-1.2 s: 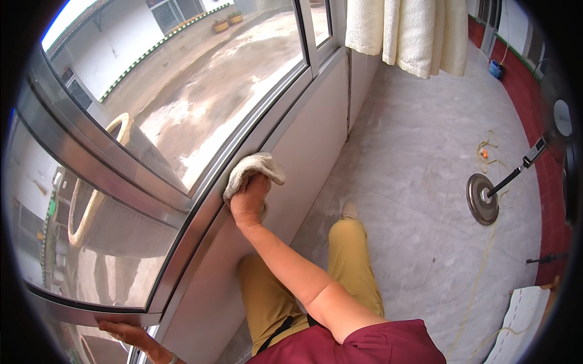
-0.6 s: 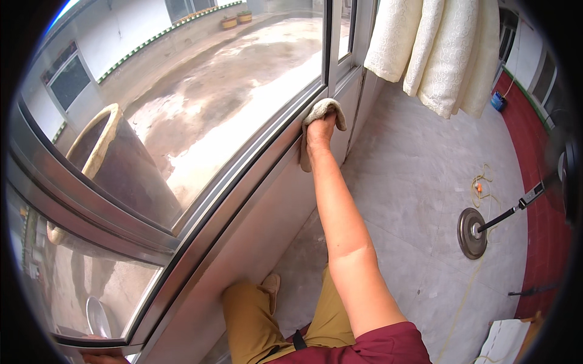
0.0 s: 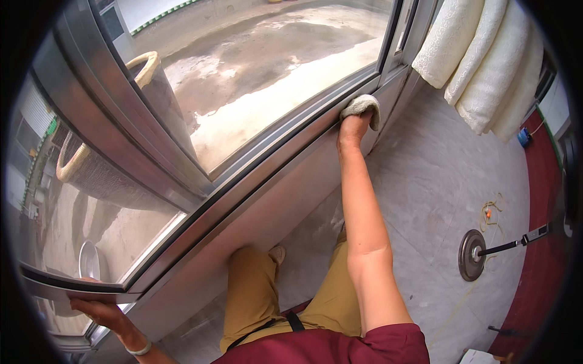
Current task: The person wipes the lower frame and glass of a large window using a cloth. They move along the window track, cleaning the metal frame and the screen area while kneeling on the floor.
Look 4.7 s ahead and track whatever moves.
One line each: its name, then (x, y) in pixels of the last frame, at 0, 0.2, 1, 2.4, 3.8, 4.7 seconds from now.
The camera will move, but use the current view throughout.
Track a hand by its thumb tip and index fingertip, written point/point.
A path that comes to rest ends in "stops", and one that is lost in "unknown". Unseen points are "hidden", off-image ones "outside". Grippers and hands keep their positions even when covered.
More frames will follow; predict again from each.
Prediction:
grey-white cleaning cloth: (362, 106) (331, 131) (195, 257) (375, 97) (157, 305) (240, 201)
left hand: (70, 301)/(84, 281) (72, 297)/(75, 271) (74, 292)/(73, 263) (67, 302)/(86, 290) (76, 295)/(74, 265) (71, 286)/(68, 266)
right hand: (362, 101)/(361, 97) (329, 127)/(331, 124) (168, 269)/(167, 258) (379, 87)/(378, 85) (146, 328)/(129, 315) (232, 233)/(208, 226)

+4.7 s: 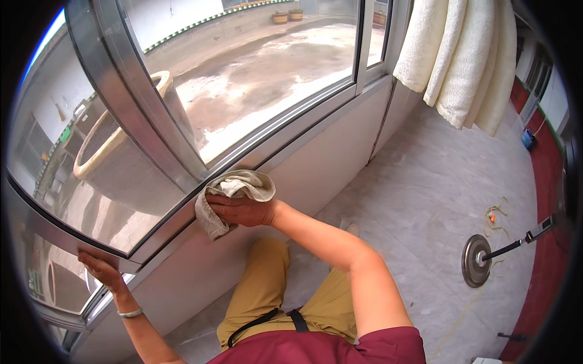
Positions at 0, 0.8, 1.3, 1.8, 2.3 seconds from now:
grey-white cleaning cloth: (231, 193) (233, 193) (231, 199) (233, 198) (221, 200)
right hand: (224, 220)/(204, 211) (228, 215)/(211, 207) (225, 219)/(208, 209) (231, 220)/(215, 208) (218, 207)/(209, 191)

